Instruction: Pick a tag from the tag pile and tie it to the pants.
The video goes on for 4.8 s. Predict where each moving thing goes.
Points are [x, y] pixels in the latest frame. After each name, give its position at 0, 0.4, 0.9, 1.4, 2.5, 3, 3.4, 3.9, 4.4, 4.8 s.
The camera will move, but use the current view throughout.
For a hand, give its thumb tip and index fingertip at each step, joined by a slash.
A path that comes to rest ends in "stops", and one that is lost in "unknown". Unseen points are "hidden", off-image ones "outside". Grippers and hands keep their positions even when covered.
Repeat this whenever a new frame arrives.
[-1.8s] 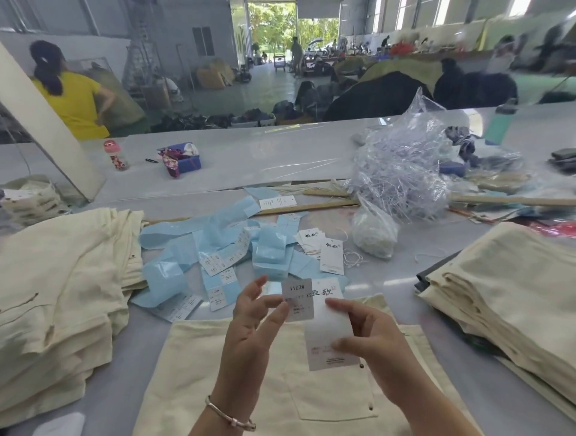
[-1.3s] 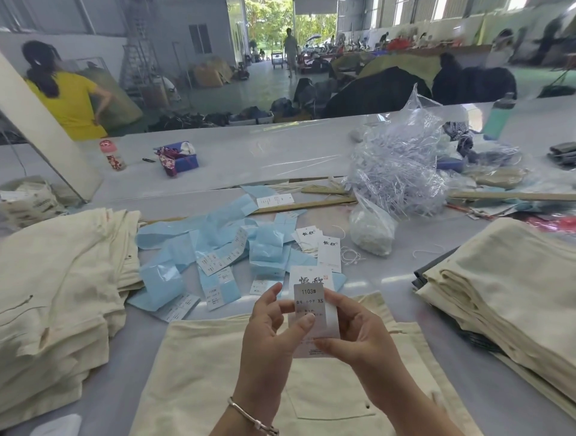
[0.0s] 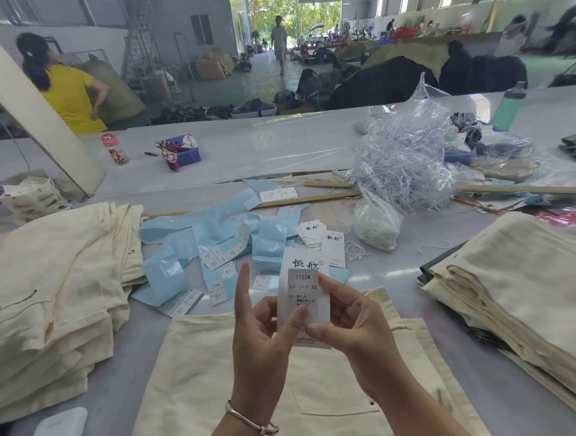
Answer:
white hang tag with black lettering: [304, 298] [311, 309] [310, 312] [308, 316] [310, 304] [301, 310] [306, 333] [281, 340] [276, 398] [249, 401]
small white size sticker: [303, 291] [315, 301] [308, 317] [307, 313] [311, 296] [302, 303] [294, 325] [279, 363] [257, 420] [235, 417]
white tag string: hidden hidden hidden hidden [351, 249] [362, 229] [352, 238] [326, 272] [293, 316] [261, 359]
left hand: [307, 309]/[247, 258] [318, 329]/[281, 274] [320, 327]/[318, 307] [309, 296]/[313, 293] [309, 274]/[314, 284] [304, 281]/[307, 292] [313, 281]/[313, 290] [285, 317]/[285, 326] [271, 391]/[286, 378] [248, 385]/[247, 353]
right hand: [306, 331]/[312, 274] [311, 309]/[309, 277] [311, 291]/[324, 257] [307, 288]/[311, 266] [356, 255]/[355, 258] [364, 222]/[364, 217] [363, 205]/[345, 214] [317, 327]/[309, 339] [267, 372]/[268, 354] [257, 360]/[262, 379]

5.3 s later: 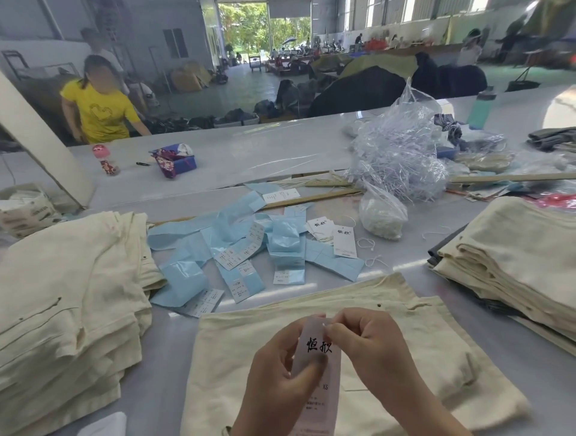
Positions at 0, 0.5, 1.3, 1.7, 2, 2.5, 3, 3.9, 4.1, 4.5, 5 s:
white hang tag with black lettering: [318, 382] [397, 347] [499, 302] [518, 314] [505, 322] [505, 322] [505, 322] [485, 313] [481, 311] [476, 326] [477, 322]
white tag string: [325, 324] [351, 338] [511, 238] [432, 300] [419, 298] [412, 301] [414, 301] [430, 299] [435, 300] [442, 311] [453, 302]
left hand: [324, 356]/[331, 318] [346, 336]/[347, 321] [420, 303]/[426, 298] [421, 299]/[413, 301] [414, 297]/[418, 298] [401, 299]/[411, 297] [415, 297]/[405, 293] [420, 289]/[419, 290] [425, 298]/[424, 294] [433, 310]/[438, 311] [453, 303]/[454, 302]
right hand: [324, 325]/[335, 343] [347, 334]/[349, 342] [518, 238]/[518, 239] [437, 287]/[437, 289] [417, 306]/[421, 309] [421, 315]/[426, 316] [416, 304]/[420, 310] [471, 292]/[465, 287] [468, 326]/[467, 312] [445, 317]/[441, 312] [454, 308]/[450, 303]

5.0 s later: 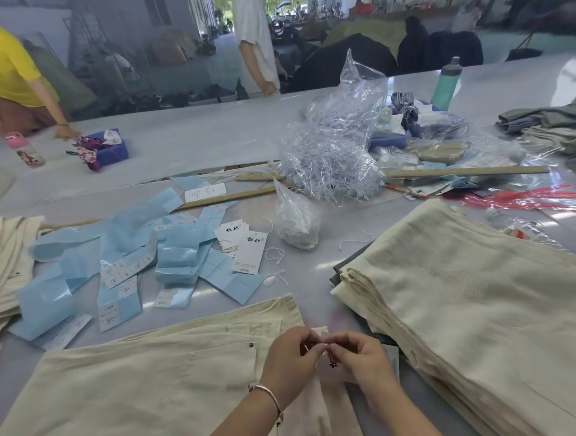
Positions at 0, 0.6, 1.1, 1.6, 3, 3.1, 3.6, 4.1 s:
white hang tag with black lettering: [360, 363] [357, 358] [357, 358] [357, 358] [357, 358] [357, 358] outside outside
white tag string: [326, 343] [326, 345] [324, 346] [325, 356] hidden hidden hidden hidden
beige pants: [180, 380] [180, 380] [180, 380] [180, 380] outside outside outside outside
left hand: [325, 345]/[324, 346] [323, 344]/[324, 345] [324, 344]/[323, 346] [325, 358]/[317, 354] outside/[2, 435] outside/[17, 435] [162, 342]/[149, 341] outside/[554, 32]
right hand: [329, 349]/[323, 345] [326, 349]/[327, 340] [328, 350]/[328, 338] [326, 356]/[326, 343] [230, 395]/[258, 333] [231, 394]/[249, 360] outside unknown

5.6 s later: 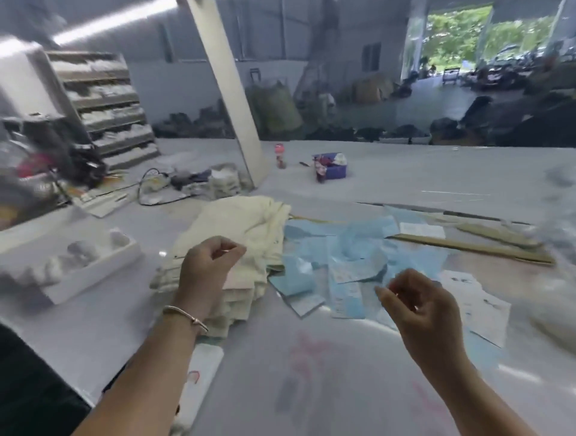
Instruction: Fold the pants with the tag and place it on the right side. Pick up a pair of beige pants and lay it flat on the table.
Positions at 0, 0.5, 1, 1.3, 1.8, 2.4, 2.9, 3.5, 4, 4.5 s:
beige pants: [225, 238] [220, 243] [201, 243] [221, 268] [228, 256] [246, 264] [304, 304] outside outside outside
left hand: [244, 248]/[242, 255] [225, 263]/[216, 248] [198, 226]/[200, 232] [175, 233]/[172, 238] [179, 235]/[185, 230] [181, 187]/[177, 179] unknown
right hand: [374, 291]/[390, 306] [243, 251]/[249, 256] [223, 211]/[215, 230] [224, 224]/[222, 225] [211, 222]/[212, 230] [306, 244]/[250, 245] unknown

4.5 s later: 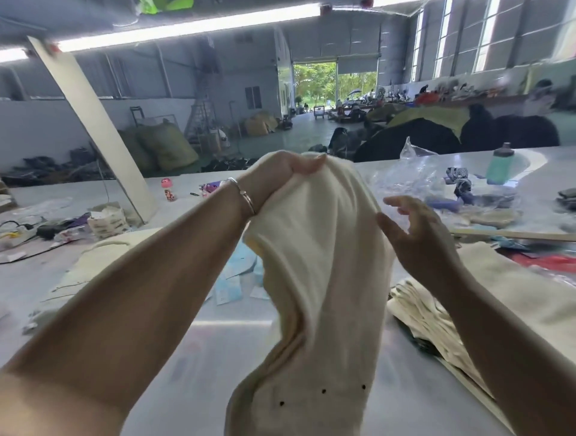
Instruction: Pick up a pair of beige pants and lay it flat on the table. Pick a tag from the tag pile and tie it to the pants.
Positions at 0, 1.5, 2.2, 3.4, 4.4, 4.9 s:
beige pants: [320, 297] [258, 368] [251, 366] stops
left hand: [326, 165]/[335, 176] [213, 347]/[216, 348] [302, 315]/[299, 316] [326, 340]/[331, 347] [334, 349]/[329, 355] [325, 349]/[320, 354]
right hand: [379, 215]/[384, 200] [327, 346]/[340, 339] [344, 341]/[349, 333] [336, 351]/[330, 349] [342, 344]/[343, 346] [337, 346]/[339, 354]

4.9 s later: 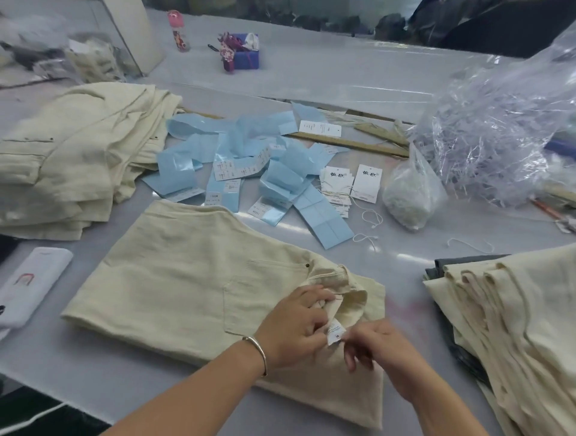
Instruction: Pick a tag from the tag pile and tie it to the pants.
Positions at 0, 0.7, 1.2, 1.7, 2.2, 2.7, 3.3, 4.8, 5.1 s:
blue backing strip with size stickers: [176, 175] [176, 175] [176, 175] [171, 170] [158, 159] [146, 155] [154, 139] [150, 129] [165, 135]
small white size sticker: hidden hidden hidden hidden [181, 195] [186, 188] [185, 180] [158, 164] [203, 178]
left hand: [324, 329]/[316, 333] [319, 311]/[315, 317] [177, 247]/[180, 251] [172, 183]/[164, 182] [158, 168]/[157, 161] [145, 164]/[140, 161] [181, 176]/[180, 170] [151, 161]/[152, 158] [195, 174]/[199, 170]
right hand: [343, 334]/[343, 352] [330, 309]/[320, 318] [214, 231]/[208, 247] [187, 196]/[181, 201] [194, 188]/[201, 183] [185, 198]/[184, 191] [178, 196]/[173, 183] [191, 158]/[189, 172] [236, 188]/[232, 191]

